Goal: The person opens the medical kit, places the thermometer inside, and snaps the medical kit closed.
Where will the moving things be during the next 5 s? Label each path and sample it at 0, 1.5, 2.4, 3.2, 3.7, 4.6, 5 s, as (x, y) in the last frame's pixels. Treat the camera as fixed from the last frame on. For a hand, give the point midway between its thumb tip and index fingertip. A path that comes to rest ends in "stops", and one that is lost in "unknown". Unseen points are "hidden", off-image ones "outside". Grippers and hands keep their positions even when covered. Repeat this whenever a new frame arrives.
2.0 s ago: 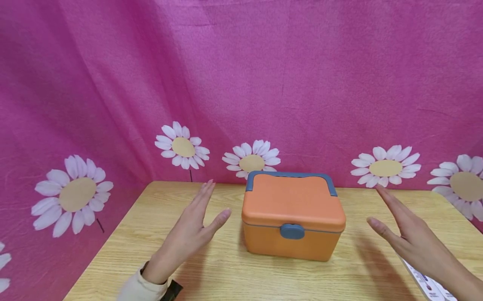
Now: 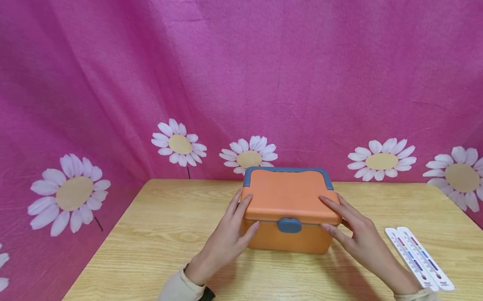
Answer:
left hand: (258, 206) (292, 227) (297, 222) (297, 229) (297, 232) (296, 232) (275, 219)

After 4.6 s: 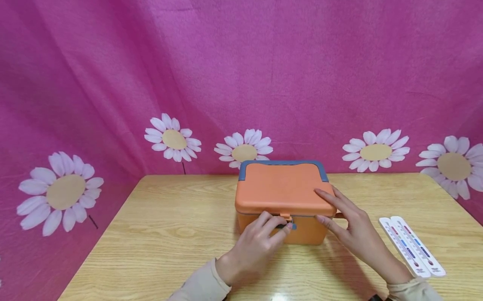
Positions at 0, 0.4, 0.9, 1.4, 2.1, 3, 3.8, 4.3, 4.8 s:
orange medical kit box: (285, 202) (284, 202) (284, 202) (284, 204) (288, 214) (289, 220) stops
left hand: (292, 225) (270, 213) (252, 191) (252, 195) (252, 206) (253, 213) (250, 203) (247, 191) (244, 179)
right hand: (316, 202) (316, 202) (316, 201) (315, 201) (320, 213) (324, 218) (334, 206) (342, 200) (342, 188)

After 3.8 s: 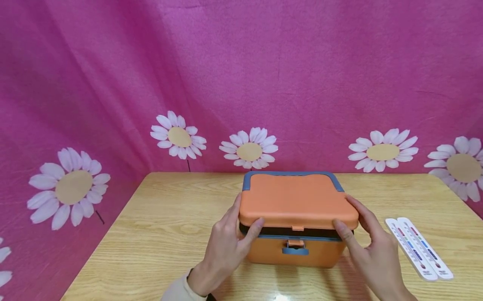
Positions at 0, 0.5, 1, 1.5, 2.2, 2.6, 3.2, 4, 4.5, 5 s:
orange medical kit box: (295, 219) (296, 218) (297, 217) (295, 215) (294, 210) (294, 208) (294, 207) (293, 208) (294, 211) (293, 214)
left hand: (255, 202) (252, 189) (249, 177) (250, 166) (244, 143) (246, 131) (250, 124) (253, 134) (257, 151) (256, 159)
right hand: (340, 206) (348, 200) (348, 188) (349, 175) (346, 150) (342, 137) (334, 127) (325, 137) (323, 155) (324, 161)

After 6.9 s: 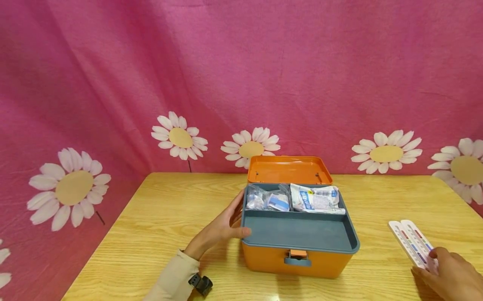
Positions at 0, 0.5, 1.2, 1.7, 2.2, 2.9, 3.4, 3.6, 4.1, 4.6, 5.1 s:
white thermometer: hidden hidden (398, 248) (399, 247) (395, 246) (391, 243) (390, 244) (390, 244) (396, 242) (399, 230) (397, 223)
left hand: (251, 202) (250, 206) (266, 217) (241, 191) (248, 202) stops

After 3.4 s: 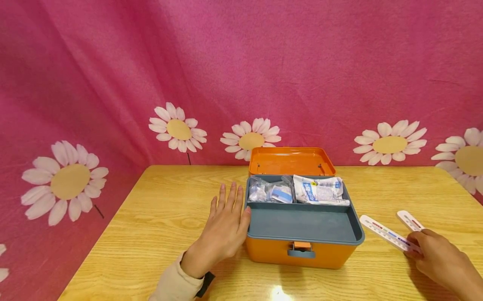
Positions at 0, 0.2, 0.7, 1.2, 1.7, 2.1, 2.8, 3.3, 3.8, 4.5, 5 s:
white thermometer: (392, 237) (393, 237) (399, 235) (402, 223) (401, 215) (386, 208) (369, 201) (357, 201) (342, 205) (326, 210) (313, 210)
right hand: (404, 246) (406, 249) (415, 246) (414, 232) (416, 226) (406, 215) (387, 206) (375, 204) (360, 206) (345, 210) (326, 206)

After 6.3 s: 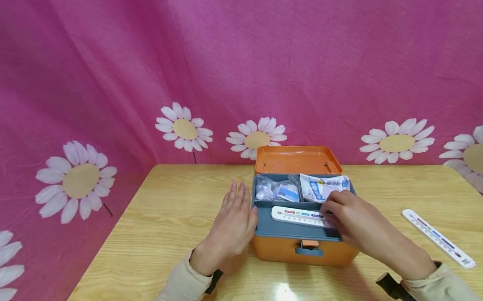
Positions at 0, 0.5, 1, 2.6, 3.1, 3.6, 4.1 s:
white thermometer: (438, 238) (438, 238) (438, 238) hidden hidden (429, 210) (425, 209)

